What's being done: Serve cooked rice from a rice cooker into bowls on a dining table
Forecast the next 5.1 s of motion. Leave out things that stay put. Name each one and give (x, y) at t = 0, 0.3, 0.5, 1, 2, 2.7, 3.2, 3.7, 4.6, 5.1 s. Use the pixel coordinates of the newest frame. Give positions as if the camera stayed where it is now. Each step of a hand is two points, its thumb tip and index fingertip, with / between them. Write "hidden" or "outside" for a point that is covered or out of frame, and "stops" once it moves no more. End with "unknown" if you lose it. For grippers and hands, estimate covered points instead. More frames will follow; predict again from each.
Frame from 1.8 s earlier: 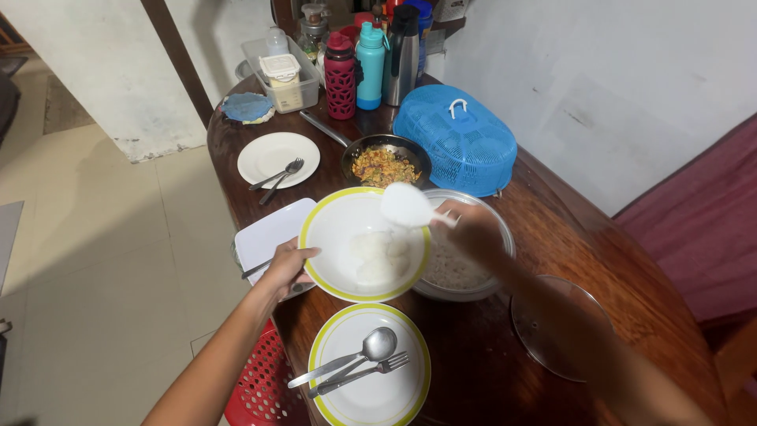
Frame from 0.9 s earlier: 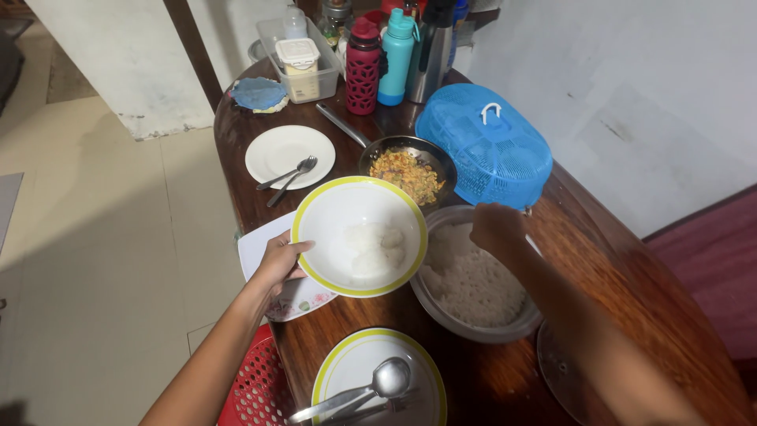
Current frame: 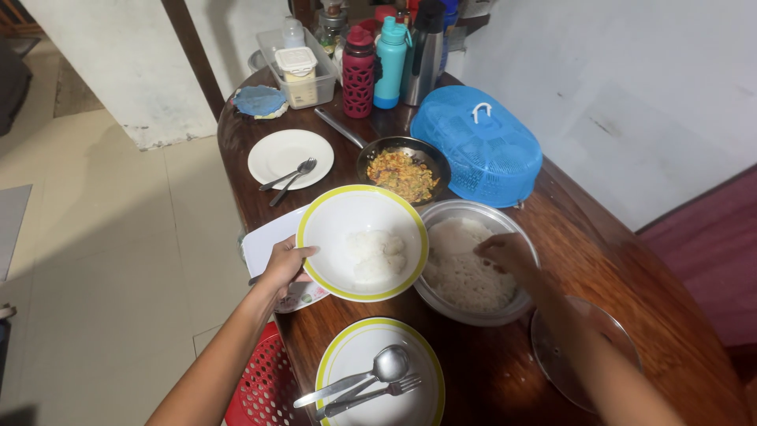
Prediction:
white bowl with yellow-green rim: (362, 243) (373, 243) (383, 244) (394, 257) (364, 233) (356, 227) (368, 243) (398, 251) (371, 234) (365, 226)
white plastic rice paddle: (467, 240) (490, 216) (496, 214) (422, 245) (466, 232) (474, 230) (481, 228) (474, 221) (466, 226) hidden
left hand: (315, 245)/(310, 239) (327, 245)/(323, 240) (337, 243)/(334, 238) (348, 257)/(345, 251) (318, 235)/(317, 232) (311, 232)/(309, 228) (323, 246)/(320, 241) (351, 252)/(347, 245) (324, 238)/(323, 234) (322, 230)/(321, 228)
right hand: (479, 252)/(479, 248) (513, 228)/(514, 223) (515, 225)/(516, 218) (456, 255)/(461, 254) (482, 233)/(491, 221) (463, 245)/(466, 247) (498, 239)/(499, 235) (491, 240)/(496, 229) (498, 222)/(498, 221) (472, 228)/(476, 229)

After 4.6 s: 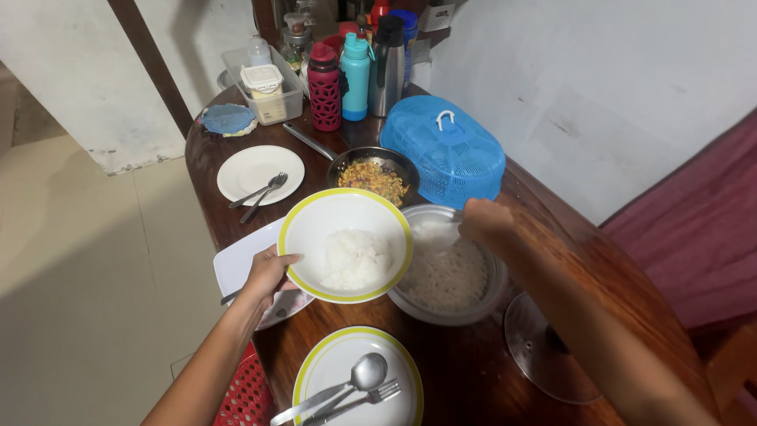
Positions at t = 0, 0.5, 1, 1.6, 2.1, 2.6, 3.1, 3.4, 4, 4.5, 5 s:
white bowl with yellow-green rim: (345, 245) (340, 231) (338, 238) (346, 250) (376, 266) (389, 279) (396, 289) (396, 287) (418, 310) (491, 379) outside
white plastic rice paddle: (440, 231) hidden hidden (453, 235) (436, 227) (405, 237) (403, 266) (416, 295) (428, 303) (539, 334) (567, 395)
left hand: (298, 252)/(297, 249) (296, 244)/(295, 243) (293, 248)/(293, 246) (297, 255)/(296, 252) (327, 263)/(326, 258) (336, 272)/(337, 266) (343, 277)/(344, 272) (344, 275)/(345, 271) (359, 289)/(361, 283) (418, 331)/(416, 322) (460, 383)/(460, 370)
right hand: (470, 225)/(470, 224) (447, 232)/(451, 233) (445, 246)/(451, 251) (475, 239)/(474, 237) (457, 242)/(453, 235) (443, 256)/(450, 252) (456, 272)/(459, 262) (465, 293)/(463, 290) (471, 290)/(477, 291) (561, 347)/(572, 337) (589, 411)/(597, 391)

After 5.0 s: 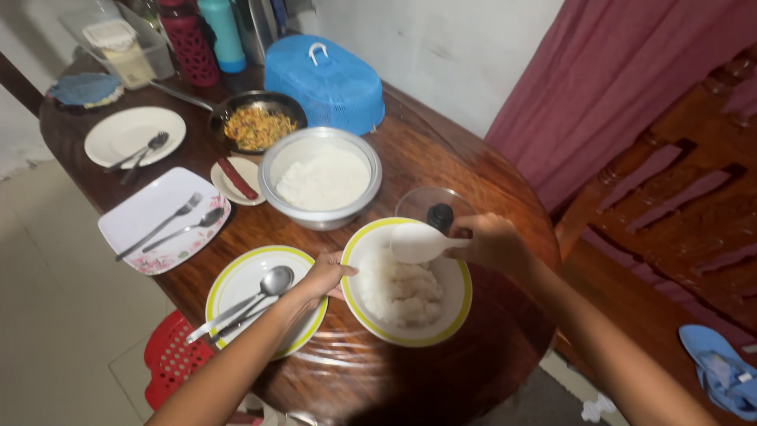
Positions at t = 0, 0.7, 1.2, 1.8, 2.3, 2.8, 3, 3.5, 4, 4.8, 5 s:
white bowl with yellow-green rim: (406, 282) (400, 299) (400, 297) stops
white plastic rice paddle: (425, 243) (424, 256) (424, 262) (426, 268) (425, 262) (437, 271) stops
glass pot lid with black knob: (435, 217) (435, 217) (435, 217) (435, 217) (435, 217) (435, 217) (435, 217) (440, 230) (467, 199) (391, 179) (372, 174)
left hand: (358, 269)/(361, 263) (354, 291)/(355, 285) (358, 277)/(352, 277) (353, 274)/(354, 273) (347, 267)/(346, 266) (328, 266)/(334, 264) (333, 286)/(335, 282) (327, 269)/(331, 266) (326, 259)/(331, 257) (273, 256)/(279, 254) (259, 249)/(265, 247)
right hand: (447, 253)/(453, 239) (446, 274)/(447, 259) (447, 278)/(444, 266) (445, 283)/(443, 272) (448, 273)/(445, 265) (453, 235)/(452, 232) (454, 221)/(451, 210) (434, 225)/(439, 213) (460, 188)/(468, 174) (391, 164)/(392, 147) (375, 160)/(373, 144)

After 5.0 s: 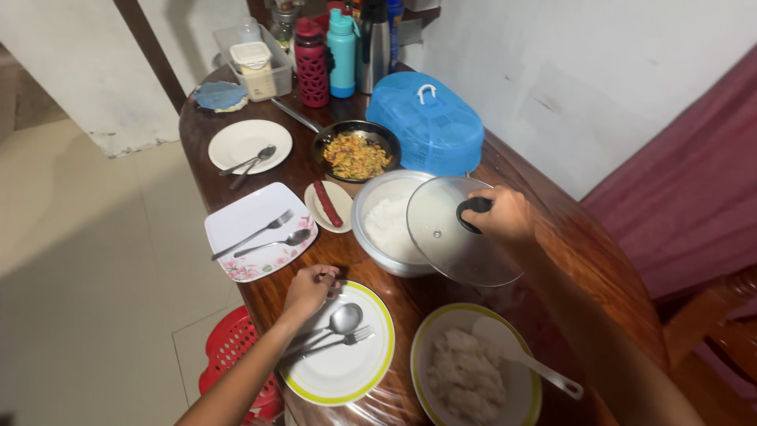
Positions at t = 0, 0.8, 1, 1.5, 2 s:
glass pot lid with black knob: (465, 231) (415, 220) (415, 221) (409, 215) (409, 215)
left hand: (332, 275)/(338, 272) (314, 271)/(321, 269) (313, 270)/(318, 268) (308, 266)/(315, 264) (263, 243)/(281, 246)
right hand: (468, 214)/(470, 196) (413, 212)/(416, 199) (411, 213)/(414, 201) (406, 206)/(421, 183) (381, 222)/(381, 219)

